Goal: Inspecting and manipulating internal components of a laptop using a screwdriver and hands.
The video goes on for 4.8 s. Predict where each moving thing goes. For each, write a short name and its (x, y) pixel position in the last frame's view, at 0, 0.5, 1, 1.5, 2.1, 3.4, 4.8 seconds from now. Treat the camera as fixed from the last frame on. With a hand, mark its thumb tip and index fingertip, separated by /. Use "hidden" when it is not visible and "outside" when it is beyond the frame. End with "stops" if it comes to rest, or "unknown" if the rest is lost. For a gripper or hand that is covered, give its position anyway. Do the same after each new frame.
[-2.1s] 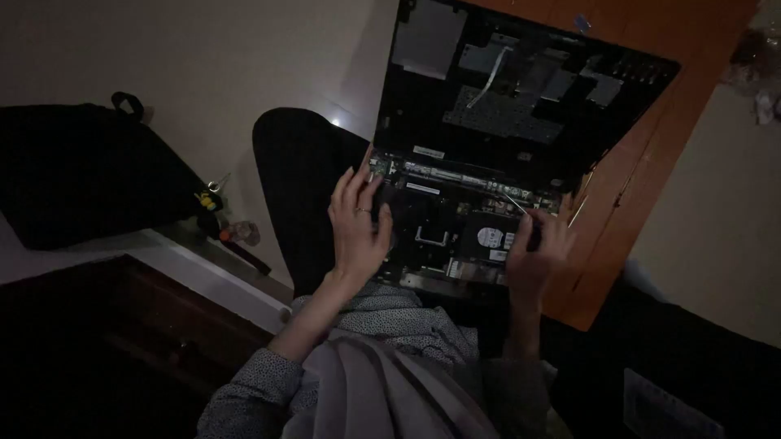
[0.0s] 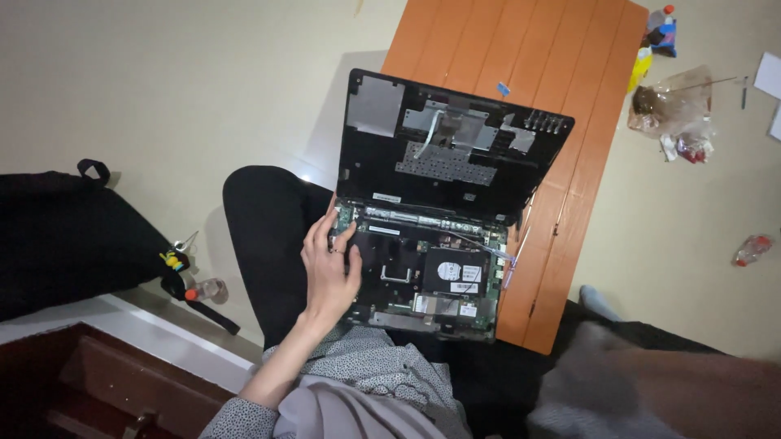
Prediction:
purple-handled screwdriver: (493, 251) (486, 249) (483, 246) (510, 241) stops
right hand: outside/(775, 245) (508, 252)/(503, 231) (486, 256)/(489, 245) (511, 257)/(517, 250) (515, 258)/(520, 252) (511, 258)/(513, 252) (509, 255)/(512, 249)

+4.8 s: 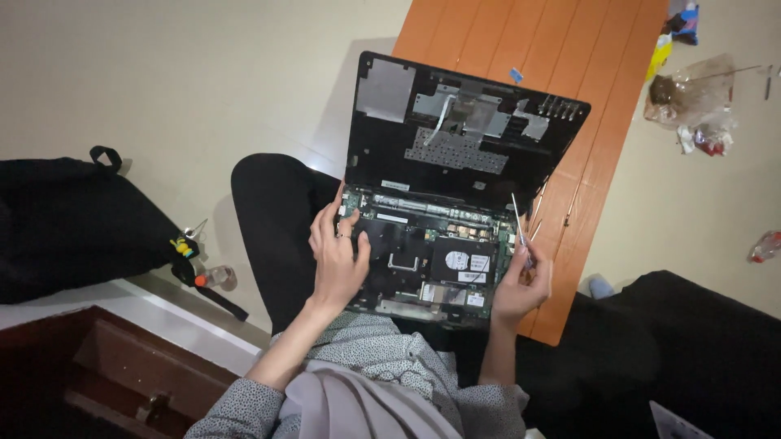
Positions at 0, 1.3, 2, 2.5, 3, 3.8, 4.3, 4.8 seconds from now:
purple-handled screwdriver: (521, 230) (524, 242) (522, 255) stops
right hand: (523, 245)/(526, 239) (534, 250)/(535, 244) (739, 303)/(735, 344) outside unknown

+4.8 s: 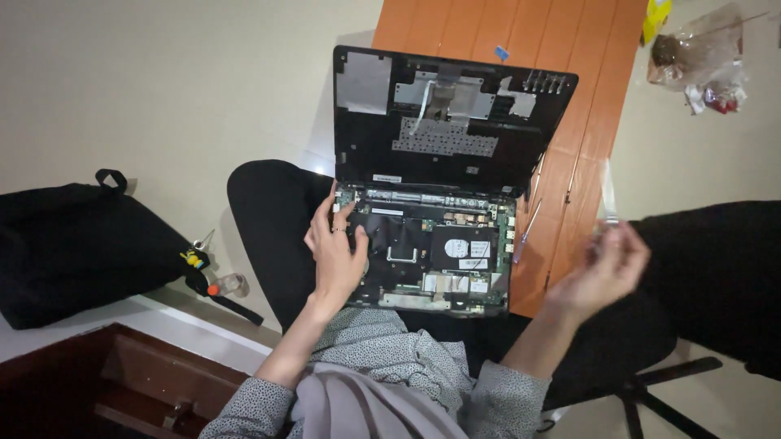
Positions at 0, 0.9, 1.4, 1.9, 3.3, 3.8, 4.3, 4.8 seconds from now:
purple-handled screwdriver: (609, 207) (531, 231) (522, 232) stops
left hand: (361, 233)/(353, 206) (351, 228)/(353, 207) (340, 229)/(339, 201) (329, 229)/(323, 207) (327, 243)/(326, 221) (345, 292)/(328, 235) (347, 289)/(326, 228) (349, 287)/(322, 231)
right hand: (619, 234)/(626, 231) (529, 257)/(528, 249) (445, 257)/(448, 238) (414, 272)/(422, 253) (365, 266)/(361, 234) (366, 265)/(363, 234) (373, 262)/(372, 233) (381, 291)/(362, 249)

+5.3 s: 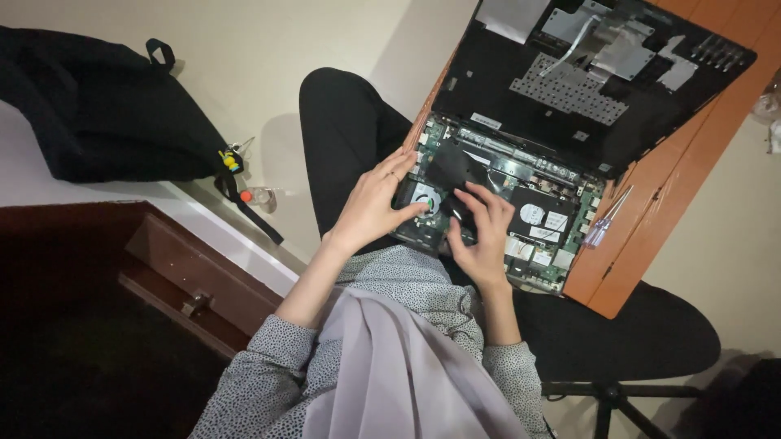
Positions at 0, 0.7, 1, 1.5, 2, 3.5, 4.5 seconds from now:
black plastic motherboard cover sheet: (461, 177) (482, 183) (506, 188) (509, 182) (513, 186) (471, 173) (471, 173)
left hand: (426, 211)/(416, 155) (432, 223)/(432, 216) (430, 212)/(428, 211) (448, 225)/(446, 211) (473, 239)/(471, 235) (449, 201)/(459, 181) (538, 238)/(569, 197)
right hand: (452, 220)/(455, 189) (514, 203)/(514, 195) (541, 207)/(543, 200) (546, 198)/(546, 190) (550, 203)/(548, 193) (507, 256)/(524, 241) (544, 245)/(582, 234)

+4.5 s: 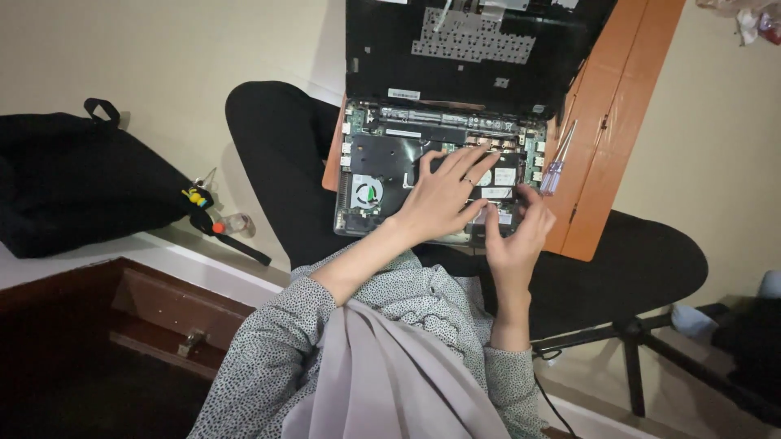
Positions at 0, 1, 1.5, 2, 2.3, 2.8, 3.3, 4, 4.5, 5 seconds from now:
left hand: (483, 201)/(498, 153) (489, 195)/(509, 139) (487, 196)/(507, 155) (491, 194)/(498, 165) (488, 199)/(481, 192) (488, 204)/(481, 198) (491, 193)/(484, 187) (487, 181)/(485, 177) (487, 178)/(493, 173) (477, 174)/(484, 179)
right hand: (489, 207)/(520, 186) (504, 216)/(530, 190) (509, 211)/(512, 197) (487, 210)/(493, 206) (539, 190)/(545, 185) (551, 173)/(570, 165) (596, 188)/(604, 183) (615, 208)/(639, 197) (604, 193)/(621, 189) (596, 210)/(613, 203)

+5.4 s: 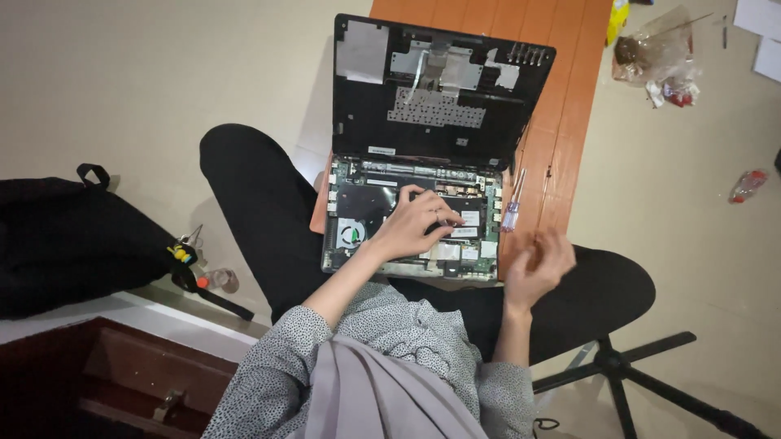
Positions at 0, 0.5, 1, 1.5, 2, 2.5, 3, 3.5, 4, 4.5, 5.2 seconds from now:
purple-handled screwdriver: (510, 205) (510, 205) (510, 205) (539, 226) (525, 243) (507, 246) (513, 246) (511, 247) stops
left hand: (451, 230)/(456, 223) (452, 230)/(455, 230) (453, 231)/(454, 227) (450, 233)/(447, 232) (452, 243)/(447, 238) (456, 243)/(447, 239) (458, 236)/(453, 230) (458, 242)/(445, 242) stops
right hand: (530, 245)/(539, 229) (503, 237)/(497, 221) (503, 232)/(509, 219) (558, 241)/(562, 234) (571, 254)/(555, 248) (533, 242)/(537, 237) (541, 242)/(539, 238) (531, 238)/(533, 237) (526, 237)/(532, 239) (511, 240)/(531, 238) (507, 240)/(529, 239)

